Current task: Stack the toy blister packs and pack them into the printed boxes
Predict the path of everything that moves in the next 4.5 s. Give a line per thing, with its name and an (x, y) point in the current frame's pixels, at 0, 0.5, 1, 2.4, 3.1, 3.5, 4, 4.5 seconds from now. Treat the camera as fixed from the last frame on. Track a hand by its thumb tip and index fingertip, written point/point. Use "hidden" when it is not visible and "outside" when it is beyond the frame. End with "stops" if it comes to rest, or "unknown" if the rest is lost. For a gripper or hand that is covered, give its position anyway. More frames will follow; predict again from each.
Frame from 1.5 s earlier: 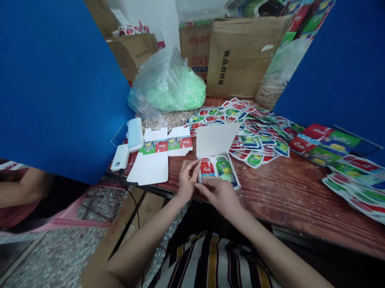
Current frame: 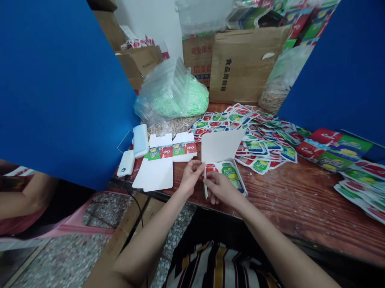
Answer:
filled Cola/Sprite printed box: (224, 178) (223, 177) (224, 181) (228, 186) (227, 184) (233, 184) (245, 186) (239, 188)
left hand: (205, 163)/(201, 164) (208, 164)/(201, 163) (208, 167)/(204, 163) (203, 183)/(215, 177) (219, 204)/(224, 190) (216, 203)/(225, 194) (215, 201)/(227, 198) (215, 203)/(220, 201)
right hand: (204, 180)/(202, 179) (206, 182)/(202, 177) (242, 168)/(246, 157) (240, 214)/(228, 180) (235, 206)/(229, 184) (238, 208)/(229, 186) (240, 215)/(228, 192) (239, 185)/(238, 171)

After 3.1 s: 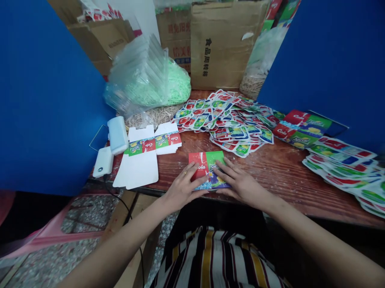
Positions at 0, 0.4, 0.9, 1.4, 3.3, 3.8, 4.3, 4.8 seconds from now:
filled Cola/Sprite printed box: (208, 170) (210, 170) (214, 171) (212, 173) hidden hidden (344, 105) (344, 105)
empty Cola/Sprite printed box blank: (150, 145) (150, 145) (150, 145) (150, 145) (149, 147) (172, 167) (211, 177) (241, 188)
left hand: (204, 191)/(208, 177) (201, 191)/(209, 181) (201, 188)/(212, 184) (200, 190)/(205, 188) (150, 164)/(152, 164) (169, 184)/(159, 175) (191, 170)/(191, 157) (235, 203)/(213, 173)
right hand: (219, 190)/(213, 170) (222, 192)/(213, 172) (224, 198)/(213, 178) (222, 169)/(222, 157) (230, 163)/(229, 157) (203, 165)/(207, 150) (219, 156)/(223, 143) (278, 179)/(283, 184)

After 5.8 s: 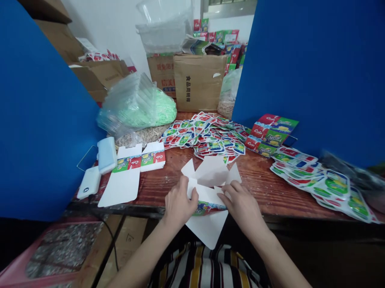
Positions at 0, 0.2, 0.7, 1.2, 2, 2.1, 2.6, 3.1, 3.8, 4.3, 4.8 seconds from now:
empty Cola/Sprite printed box blank: (211, 195) (211, 199) (217, 205) (213, 203) (211, 203) (211, 204) (210, 210) (209, 221) (209, 221) (211, 220) (218, 222)
left hand: (192, 189)/(189, 183) (193, 196)/(191, 189) (202, 201)/(194, 181) (206, 205)/(207, 186) (198, 194)/(201, 190) (197, 194)/(199, 190) (196, 198)/(199, 190) (198, 203)/(191, 200) (196, 195)/(195, 189) (196, 193)/(195, 189) (200, 196)/(198, 188)
right hand: (221, 193)/(222, 194) (226, 198)/(227, 190) (235, 204)/(234, 182) (225, 210)/(226, 187) (222, 197)/(228, 175) (221, 196)/(222, 178) (218, 198)/(217, 179) (226, 208)/(211, 203) (209, 205)/(203, 186) (210, 206)/(202, 187) (224, 201)/(220, 184)

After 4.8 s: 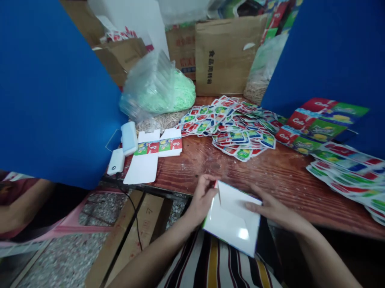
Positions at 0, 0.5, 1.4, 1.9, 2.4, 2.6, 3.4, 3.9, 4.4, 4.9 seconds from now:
empty Cola/Sprite printed box blank: (233, 217) (231, 189) (150, 132) (138, 129) (143, 131) stops
loose heap of toy blister packs: (232, 126) (232, 126) (230, 122) (229, 121) (219, 143) (224, 145) (224, 148) (226, 144) (222, 137) (222, 137)
stack of toy blister packs: hidden hidden hidden hidden (225, 170) (236, 184) (239, 187) (242, 169) (239, 187) (228, 199)
left hand: (217, 190)/(215, 182) (182, 161)/(194, 161) (132, 129)/(134, 129) (170, 134)/(169, 127) (203, 144)/(200, 136) (215, 171)/(212, 155) (214, 176)/(206, 161) (212, 177)/(206, 163) (225, 192)/(218, 171) (215, 194)/(217, 199)
right hand: (244, 199)/(240, 180) (252, 210)/(242, 188) (212, 130)/(200, 120) (208, 128)/(200, 125) (240, 161)/(224, 160) (256, 181)/(235, 175) (220, 170)/(217, 149) (242, 162)/(245, 161) (247, 190)/(253, 180) (251, 180)/(260, 173)

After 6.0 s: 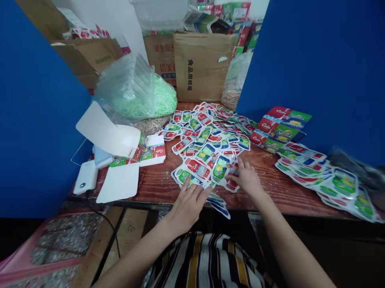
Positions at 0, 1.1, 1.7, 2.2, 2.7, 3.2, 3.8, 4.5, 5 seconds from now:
stack of toy blister packs: (215, 204) (193, 208) (183, 202) (181, 203) (182, 203) (180, 202) (166, 193) stops
left hand: (199, 199)/(209, 195) (174, 202)/(182, 202) (165, 198)/(176, 192) (165, 195)/(173, 195) (165, 194)/(174, 195) (166, 192)/(175, 189) (153, 192)/(164, 188) (150, 194)/(160, 193) (151, 194)/(161, 192)
right hand: (226, 172)/(236, 159) (196, 193)/(191, 195) (196, 187)/(193, 176) (200, 168)/(201, 166) (185, 169)/(184, 167) (168, 161)/(165, 181) (200, 186)/(199, 174) (218, 175)/(205, 175) (189, 184)/(177, 176)

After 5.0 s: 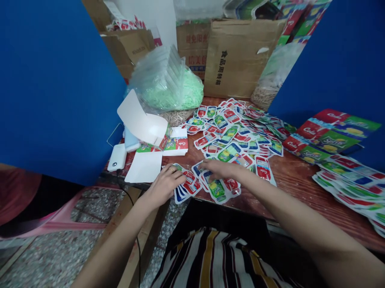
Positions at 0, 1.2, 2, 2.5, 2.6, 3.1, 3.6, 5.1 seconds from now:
stack of toy blister packs: (185, 184) (185, 184) (183, 185) (178, 190) (178, 189) (190, 188) (199, 183) (192, 182)
small bunch of toy blister packs: (217, 182) (209, 173) (209, 173) (211, 170) (212, 169) (201, 164) (202, 175) (195, 178)
left hand: (175, 183)/(185, 184) (177, 184)/(184, 185) (176, 186)/(182, 186) (172, 191)/(177, 190) (172, 191)/(177, 190) (185, 187)/(189, 188) (189, 175)/(198, 171) (181, 176)/(193, 176)
right hand: (211, 181)/(199, 171) (234, 149)/(237, 149) (230, 156)/(223, 152) (198, 179)/(193, 172) (201, 180)/(194, 171) (208, 166)/(199, 153) (194, 168)/(195, 155) (232, 160)/(232, 157)

